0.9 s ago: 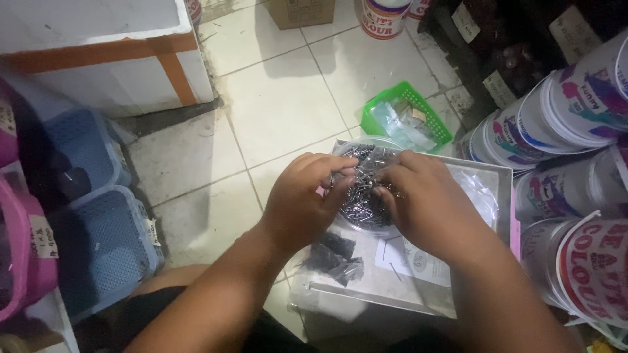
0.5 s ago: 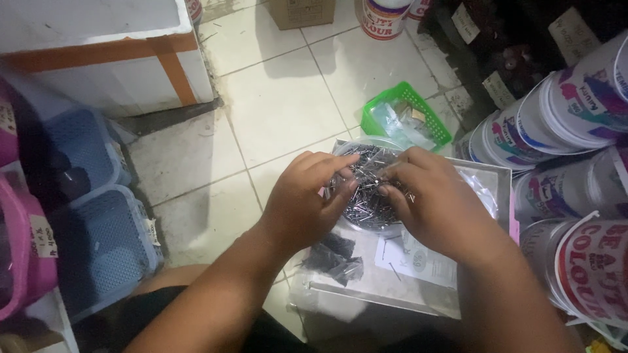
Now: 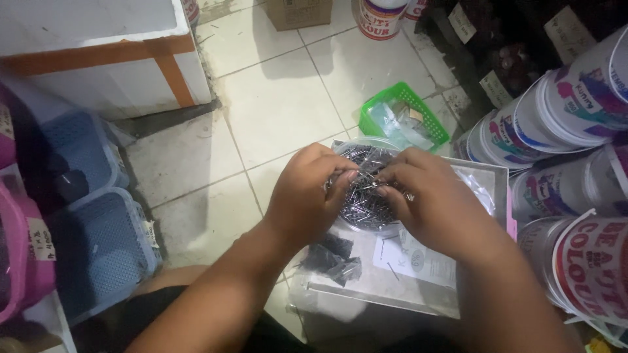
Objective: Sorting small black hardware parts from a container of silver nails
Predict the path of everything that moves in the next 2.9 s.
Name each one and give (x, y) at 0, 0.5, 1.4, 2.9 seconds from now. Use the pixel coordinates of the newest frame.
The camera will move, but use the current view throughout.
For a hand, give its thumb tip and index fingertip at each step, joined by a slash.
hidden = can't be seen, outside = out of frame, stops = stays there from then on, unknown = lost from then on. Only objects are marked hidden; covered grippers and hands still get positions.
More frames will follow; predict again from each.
small clear plastic bag with nails: (365, 176) (386, 166) (398, 153) (378, 173)
left hand: (350, 173)/(355, 169) (352, 179)/(355, 176) (376, 175)/(376, 172) (358, 181)/(359, 177)
right hand: (382, 192)/(381, 183) (424, 162)/(418, 155) (432, 152)/(431, 153) (412, 166)/(418, 151)

